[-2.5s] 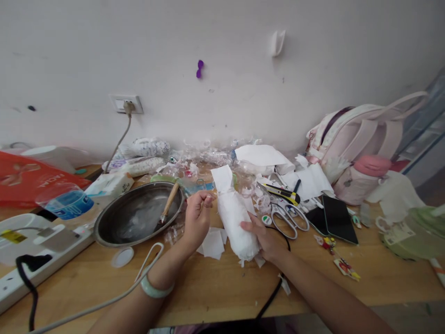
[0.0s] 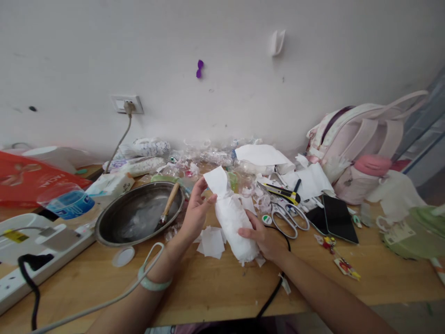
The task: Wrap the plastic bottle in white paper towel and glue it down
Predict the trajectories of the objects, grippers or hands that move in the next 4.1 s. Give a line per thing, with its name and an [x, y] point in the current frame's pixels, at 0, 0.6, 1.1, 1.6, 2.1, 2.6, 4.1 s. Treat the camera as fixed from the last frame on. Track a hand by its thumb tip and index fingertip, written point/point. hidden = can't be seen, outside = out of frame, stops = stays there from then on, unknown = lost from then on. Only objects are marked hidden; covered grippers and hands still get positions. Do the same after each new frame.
right hand: [239, 231]/[233, 214] [232, 238]/[233, 214] [230, 239]/[234, 213] [229, 244]/[233, 212] stops

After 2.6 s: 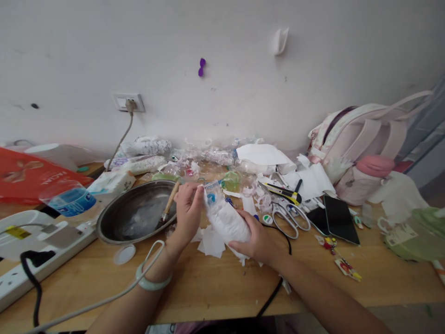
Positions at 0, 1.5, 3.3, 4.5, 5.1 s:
plastic bottle wrapped in white paper towel: [226, 218] [226, 218] [234, 221] [228, 200] [227, 198]
blue hot glue gun: [256, 217] [256, 217] hidden [267, 197] [268, 196]
left hand: [201, 188]/[203, 193] [197, 185]/[202, 190] [226, 228]/[245, 222] [236, 209]/[222, 192] [236, 208]/[221, 191]

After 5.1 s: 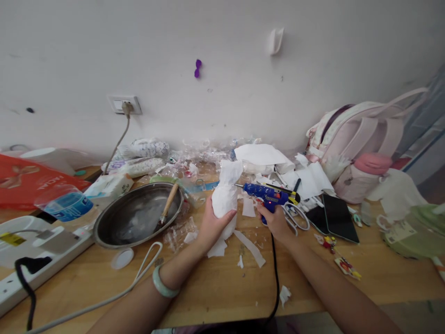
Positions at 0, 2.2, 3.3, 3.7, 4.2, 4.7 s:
right hand: [255, 204]/[261, 212] [256, 206]/[261, 213] [257, 206]/[263, 212] [257, 204]/[262, 213] [257, 202]/[257, 203] [257, 204]/[258, 203]

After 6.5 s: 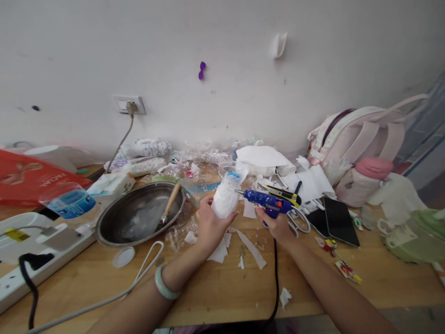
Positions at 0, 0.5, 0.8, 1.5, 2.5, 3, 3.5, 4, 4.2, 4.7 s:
plastic bottle wrapped in white paper towel: [226, 198] [229, 202] [228, 203] [215, 194] [224, 200] [225, 212] [225, 211] [235, 221] stops
blue hot glue gun: hidden [266, 195] [253, 203] [257, 221] stops
white paper towel piece: [219, 251] [219, 251] [219, 251] [219, 251] [244, 231] [257, 215] [261, 215] [261, 220] [260, 204] [269, 250]
white paper towel piece: [226, 240] [226, 240] [226, 240] hidden [241, 227] [255, 209] [257, 208] [259, 213] [259, 201] [265, 202]
left hand: [234, 212]/[214, 199] [234, 210]/[220, 195] [234, 213]/[223, 196] [220, 204]/[208, 193] [221, 206]/[233, 204] [215, 208]/[227, 211] [215, 208]/[231, 204] [225, 223]/[241, 221] [224, 219]/[242, 222] [229, 223]/[239, 213]

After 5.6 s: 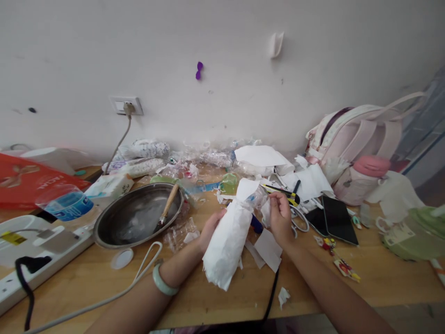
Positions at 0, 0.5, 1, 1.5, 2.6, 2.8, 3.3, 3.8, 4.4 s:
plastic bottle wrapped in white paper towel: [229, 238] [235, 240] [234, 240] hidden [224, 208] stops
blue hot glue gun: [256, 224] [256, 224] [256, 224] [246, 212] [264, 199] stops
white paper towel piece: [266, 210] [263, 212] [265, 221] [269, 243] stops
right hand: [272, 197]/[269, 197] [267, 210]/[267, 206] [271, 211]/[266, 211] [251, 214]/[250, 210] [254, 210]/[256, 212] [253, 210]/[256, 214] [254, 209]/[256, 214] [253, 208]/[261, 219] [254, 206]/[260, 216]

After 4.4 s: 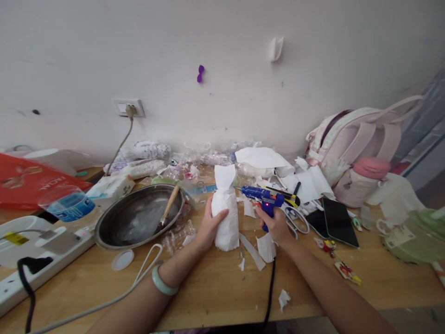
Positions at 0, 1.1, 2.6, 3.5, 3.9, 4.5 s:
plastic bottle wrapped in white paper towel: [225, 212] [226, 218] [232, 231] [235, 239] [237, 243] [239, 244]
blue hot glue gun: [265, 199] [261, 201] [259, 212] stops
white paper towel piece: [269, 244] [274, 229] hidden [274, 203] [263, 205] [261, 202]
left hand: [227, 208]/[220, 195] [222, 204]/[229, 206] [230, 215]/[242, 218] [235, 213]/[248, 220] [239, 216]/[246, 214] [241, 219]/[246, 213]

